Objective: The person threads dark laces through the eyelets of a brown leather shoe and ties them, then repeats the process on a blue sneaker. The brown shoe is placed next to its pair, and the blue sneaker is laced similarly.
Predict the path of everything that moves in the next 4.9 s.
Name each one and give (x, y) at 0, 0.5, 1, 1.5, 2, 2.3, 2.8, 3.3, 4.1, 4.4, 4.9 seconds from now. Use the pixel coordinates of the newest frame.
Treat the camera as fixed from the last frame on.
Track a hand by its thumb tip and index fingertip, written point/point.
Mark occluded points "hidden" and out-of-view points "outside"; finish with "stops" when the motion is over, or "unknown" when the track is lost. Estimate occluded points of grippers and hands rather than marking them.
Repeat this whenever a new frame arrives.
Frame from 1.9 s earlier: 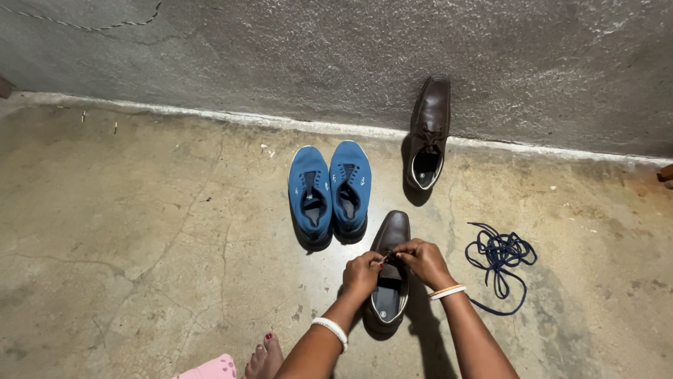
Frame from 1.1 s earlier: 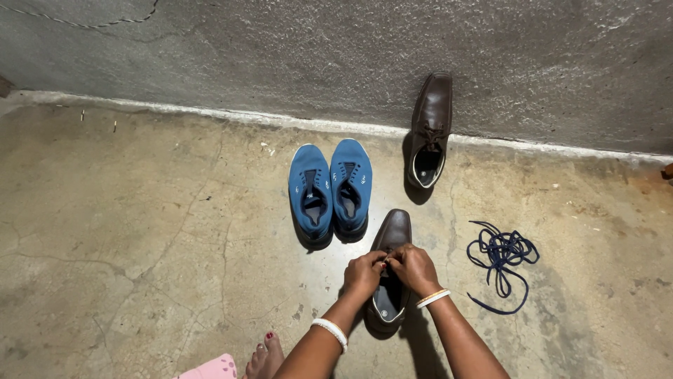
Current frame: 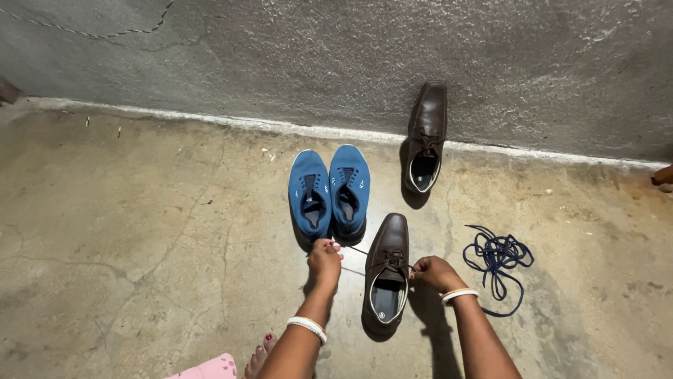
brown shoelace: (391, 263) (391, 257) (397, 247) (407, 251) (399, 259) (394, 256) (393, 255) (396, 253) (393, 264) stops
left hand: (329, 245)/(334, 242) (357, 230)/(361, 226) (394, 254)/(390, 239) (399, 256)/(400, 249) (395, 262)/(396, 257) (390, 264)/(394, 255) (387, 258)/(385, 254) (387, 257)/(387, 253) (366, 264)/(369, 259) (361, 259)/(369, 246) (383, 268)/(381, 263)
right hand: (414, 276)/(418, 277) (401, 261)/(403, 246) (403, 238)/(405, 251) (418, 235)/(412, 245) (414, 255)/(417, 250) (400, 257)/(395, 253) (397, 255)/(396, 257) (402, 249)/(400, 245) (422, 263)/(429, 266) (411, 261)/(411, 259) (406, 265)/(405, 262)

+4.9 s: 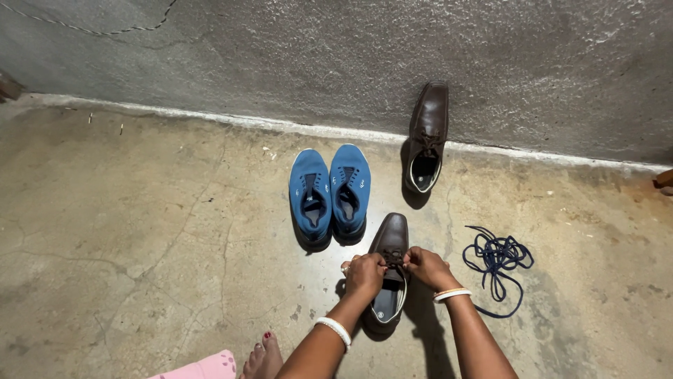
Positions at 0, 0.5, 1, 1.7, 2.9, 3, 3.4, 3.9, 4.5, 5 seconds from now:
left hand: (384, 268)/(383, 263) (381, 259)/(377, 258) (391, 257)/(392, 250) (389, 261)/(393, 260) (388, 259)/(389, 253) stops
right hand: (407, 266)/(407, 263) (409, 266)/(409, 263) (404, 254)/(406, 250) (397, 262)/(398, 257) (396, 259)/(395, 262) (396, 257)/(395, 260) (402, 262)/(399, 261) stops

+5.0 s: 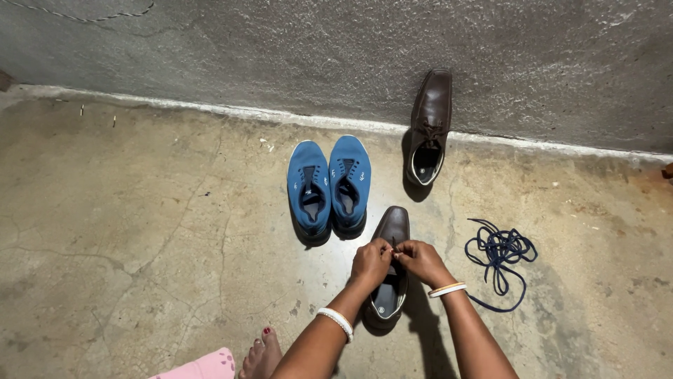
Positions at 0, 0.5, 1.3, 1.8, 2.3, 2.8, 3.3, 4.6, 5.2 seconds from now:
brown leather shoe: (389, 263) (389, 263) (389, 263) (389, 261) (387, 256) (396, 217) (394, 158) (396, 119) (393, 122)
brown shoelace: (394, 251) (398, 251) (394, 257) (394, 253) (392, 246) (401, 213) (400, 158) (399, 126) (396, 122)
left hand: (390, 250)/(387, 249) (390, 251)/(388, 249) (380, 268)/(377, 265) (379, 286)/(364, 283) (372, 286)/(370, 288) (378, 251)/(377, 248) (381, 193)/(378, 192) (378, 160)/(376, 152) (370, 197)/(361, 179)
right hand: (398, 256)/(396, 252) (402, 254)/(403, 251) (409, 258)/(412, 256) (403, 263)/(408, 285) (405, 276)/(407, 285) (413, 242)/(415, 245) (412, 182)/(416, 188) (400, 173)/(416, 156) (392, 204)/(403, 190)

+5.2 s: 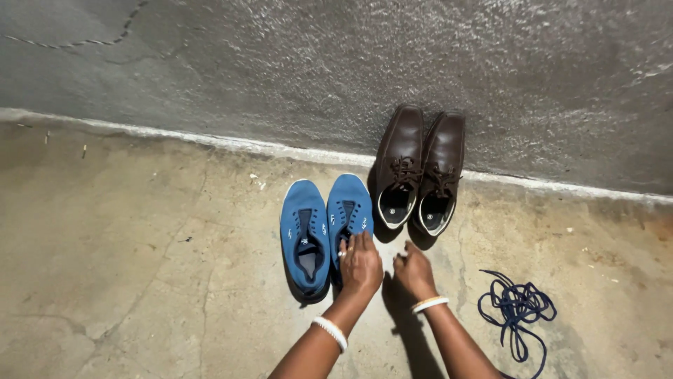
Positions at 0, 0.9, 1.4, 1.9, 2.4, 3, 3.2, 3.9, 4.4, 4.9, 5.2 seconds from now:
blue sneaker: (349, 226) (372, 296) (378, 305) (378, 307) (378, 309) (378, 310) (378, 312) (378, 333) stops
navy shoelace: (517, 308) (517, 308) (513, 313) (505, 320) (532, 302) (530, 326) (495, 315) (451, 304) (444, 278) (425, 322) (462, 288)
left hand: (373, 253)/(364, 232) (379, 344)/(380, 343) outside/(380, 362) outside/(379, 364) (382, 373)/(381, 362) (387, 363)/(381, 352) (393, 362)/(383, 348) (397, 286)/(402, 281) (346, 245)/(351, 240) (422, 309)/(419, 302) (386, 287)/(386, 282)
right hand: (397, 257)/(408, 240) (425, 313)/(430, 297) (469, 341)/(477, 319) (466, 344)/(465, 323) (593, 275)/(596, 272) (542, 289)/(526, 274) (500, 300)/(488, 290) (471, 319)/(468, 308) (524, 317)/(525, 309) (427, 314)/(424, 295) (523, 299)/(523, 292)

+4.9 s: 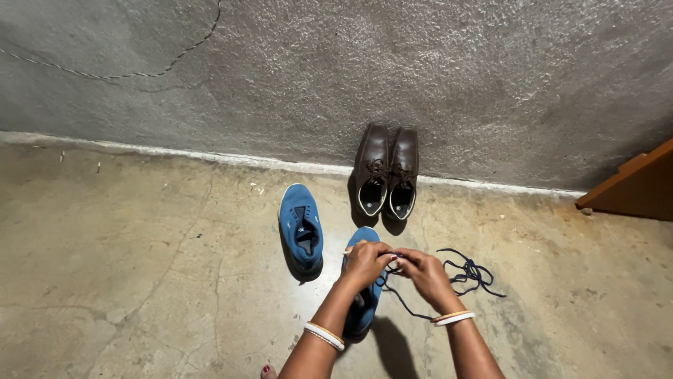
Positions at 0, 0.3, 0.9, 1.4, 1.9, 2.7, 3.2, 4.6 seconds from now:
navy shoelace: (397, 270) (422, 243) (425, 265) (408, 259) (398, 269) (414, 270) (410, 270) (431, 273)
left hand: (394, 256)/(392, 253) (367, 246)/(367, 244) (345, 242)/(357, 235) (386, 258)/(388, 253) (395, 260)/(392, 253) (376, 319)/(374, 301) (377, 294)/(374, 278) (382, 313)/(388, 292)
right hand: (399, 262)/(395, 251) (462, 243)/(462, 239) (471, 248)/(474, 233) (416, 258)/(413, 254) (396, 267)/(396, 253) (409, 265)/(410, 259) (398, 268)/(399, 266) (386, 266)/(386, 261)

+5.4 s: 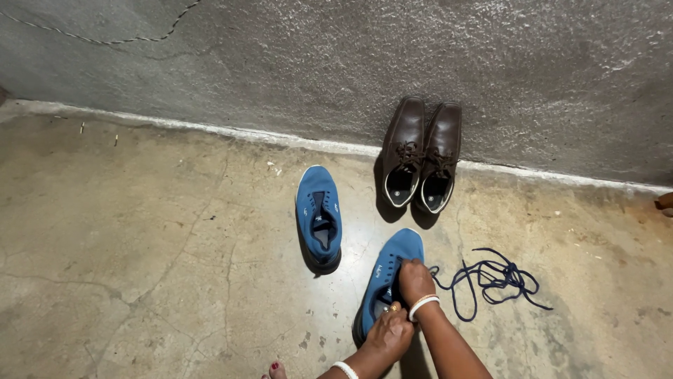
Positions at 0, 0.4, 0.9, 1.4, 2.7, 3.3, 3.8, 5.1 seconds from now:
blue sneaker: (392, 287) (394, 288) (390, 287) (390, 288) (385, 291) (378, 288) stops
navy shoelace: (463, 280) (462, 280) (462, 281) (458, 286) (431, 271) (411, 262) (414, 281) (449, 266)
left hand: (406, 323)/(403, 325) (406, 328)/(402, 328) (403, 327)/(406, 330) (403, 326)/(402, 317) (332, 212)/(342, 217) (334, 203)/(346, 204) (334, 202)/(346, 204) (430, 196)/(435, 196)
right hand: (409, 270)/(406, 269) (405, 272)/(404, 271) (405, 275)/(397, 262) (388, 270)/(381, 260) (404, 292)/(409, 284) (414, 290)/(419, 255) (423, 287)/(421, 284) (475, 247)/(462, 245)

